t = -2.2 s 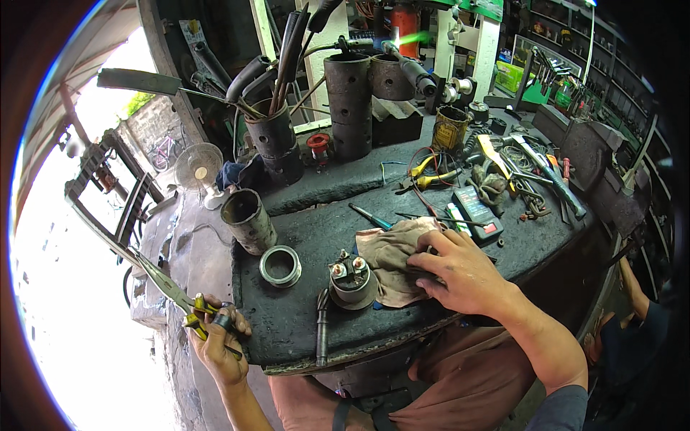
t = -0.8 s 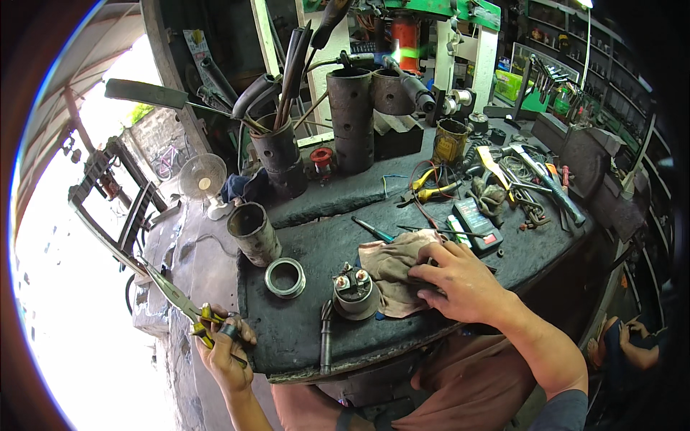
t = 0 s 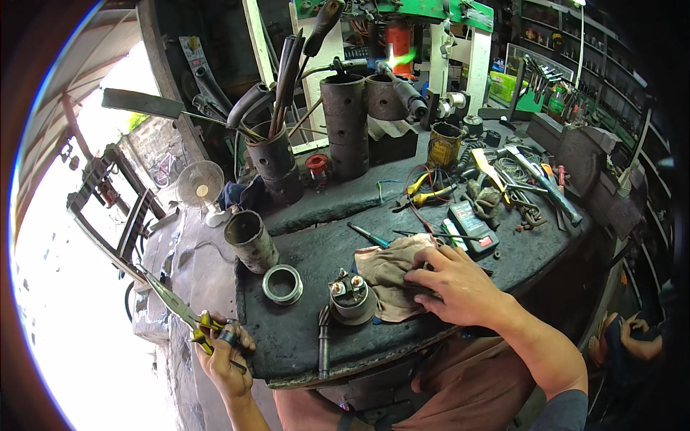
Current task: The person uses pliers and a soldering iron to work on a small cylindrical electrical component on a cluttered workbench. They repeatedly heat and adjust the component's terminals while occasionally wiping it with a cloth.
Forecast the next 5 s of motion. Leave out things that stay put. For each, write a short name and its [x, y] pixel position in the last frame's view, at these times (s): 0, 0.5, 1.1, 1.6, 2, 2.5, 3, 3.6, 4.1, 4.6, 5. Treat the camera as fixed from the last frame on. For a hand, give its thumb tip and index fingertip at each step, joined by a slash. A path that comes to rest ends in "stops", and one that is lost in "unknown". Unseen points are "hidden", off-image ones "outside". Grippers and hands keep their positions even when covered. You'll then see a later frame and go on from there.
yellow-handled long-nose pliers: [192, 319] [200, 316] [205, 313] [204, 315] [202, 318] [200, 318] [205, 318] [214, 312] [214, 314] [214, 314] [217, 308]
large soldering iron with black handle: [405, 92] [405, 92] [412, 91] [436, 102] [481, 105] [467, 95] [500, 125] [433, 91] [395, 85] [401, 92] [401, 92]
left hand: [224, 330]/[213, 313] [231, 325]/[222, 311] [237, 319]/[227, 313] [237, 322]/[227, 316] [236, 328]/[226, 318] [234, 325]/[228, 320] [239, 327]/[231, 321] [246, 323]/[236, 312] [245, 322]/[239, 314] [246, 325]/[233, 311] [255, 323]/[240, 314]
right hand: [420, 300]/[410, 279] [457, 127]/[447, 142] [405, 100]/[408, 107] [448, 129]/[461, 125] [512, 130]/[520, 114] [483, 119]/[482, 113] [528, 143]/[533, 129] [442, 111]/[443, 116] [395, 94]/[396, 104] [441, 161]/[447, 156] [396, 275]/[388, 249]

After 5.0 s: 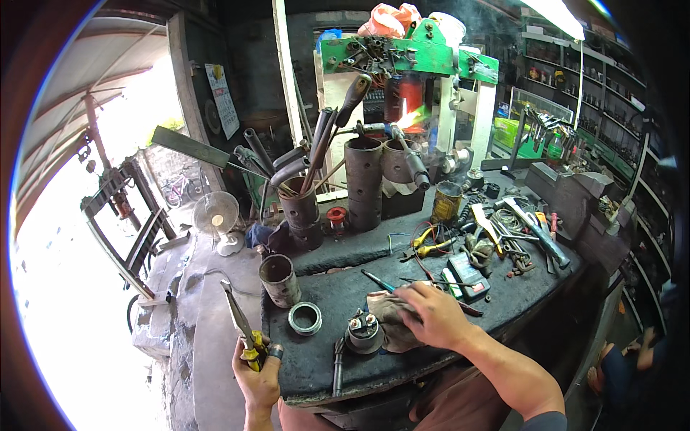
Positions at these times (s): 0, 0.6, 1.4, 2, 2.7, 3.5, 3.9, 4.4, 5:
yellow-handled long-nose pliers: [246, 334] [239, 342] [234, 343] stops
left hand: [278, 349]/[266, 341] [272, 353]/[257, 340] [267, 353]/[254, 341] [265, 352]/[251, 339] [257, 352]/[245, 336] stops
right hand: [401, 316]/[395, 294] [412, 324]/[409, 309] [412, 326]/[410, 314] [412, 328]/[410, 318] [410, 328]/[411, 319] stops

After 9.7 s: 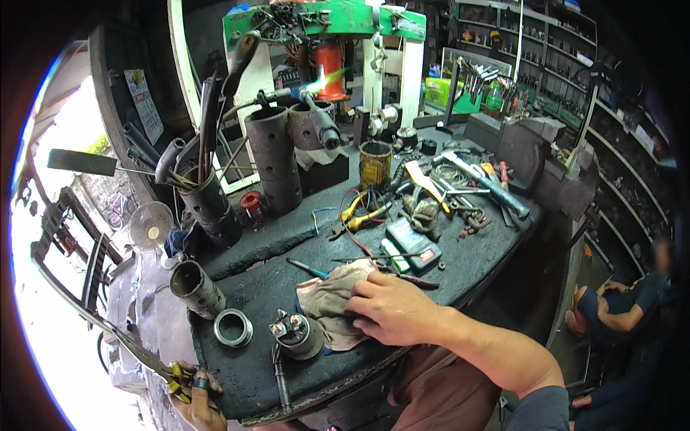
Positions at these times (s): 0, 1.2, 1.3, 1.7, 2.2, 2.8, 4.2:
yellow-handled long-nose pliers: [167, 372] [167, 370] [167, 370] [167, 373] [168, 372] [172, 369] [185, 364]
left hand: [195, 374]/[181, 358] [195, 375]/[182, 361] [196, 374]/[182, 360] [195, 375]/[182, 361] [201, 375]/[185, 362] [206, 376]/[190, 363] [217, 373]/[202, 362]
right hand: [360, 327]/[356, 310] [361, 326]/[356, 309] [362, 325]/[355, 308] [363, 324]/[356, 309] [362, 324]/[356, 308] [366, 325]/[355, 307] [378, 323]/[362, 303]

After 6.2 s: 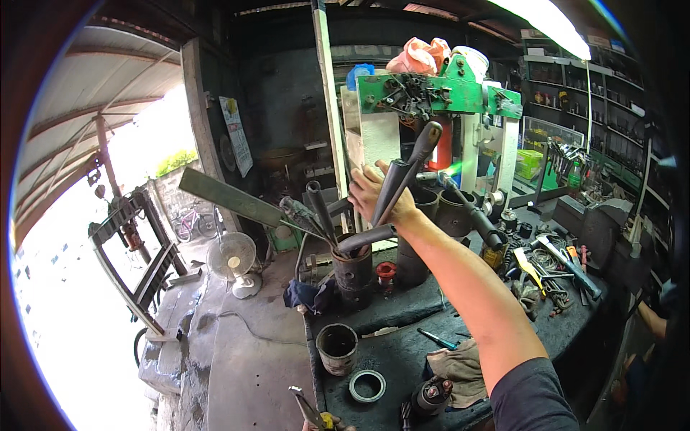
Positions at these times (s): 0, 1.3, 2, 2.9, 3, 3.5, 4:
yellow-handled long-nose pliers: [317, 418] [312, 415] [342, 414] outside outside outside outside
large soldering iron with black handle: [474, 213] [474, 213] [471, 210] [537, 379] [535, 386] [521, 383] [520, 379]
left hand: [351, 430]/[333, 418] [346, 426]/[329, 411] outside/[342, 429] outside outside outside outside
right hand: [353, 200]/[358, 191] [390, 226]/[375, 200] [463, 203]/[459, 217] [568, 390]/[573, 364] [570, 392]/[575, 366] [564, 387]/[565, 361] [566, 381]/[566, 358]

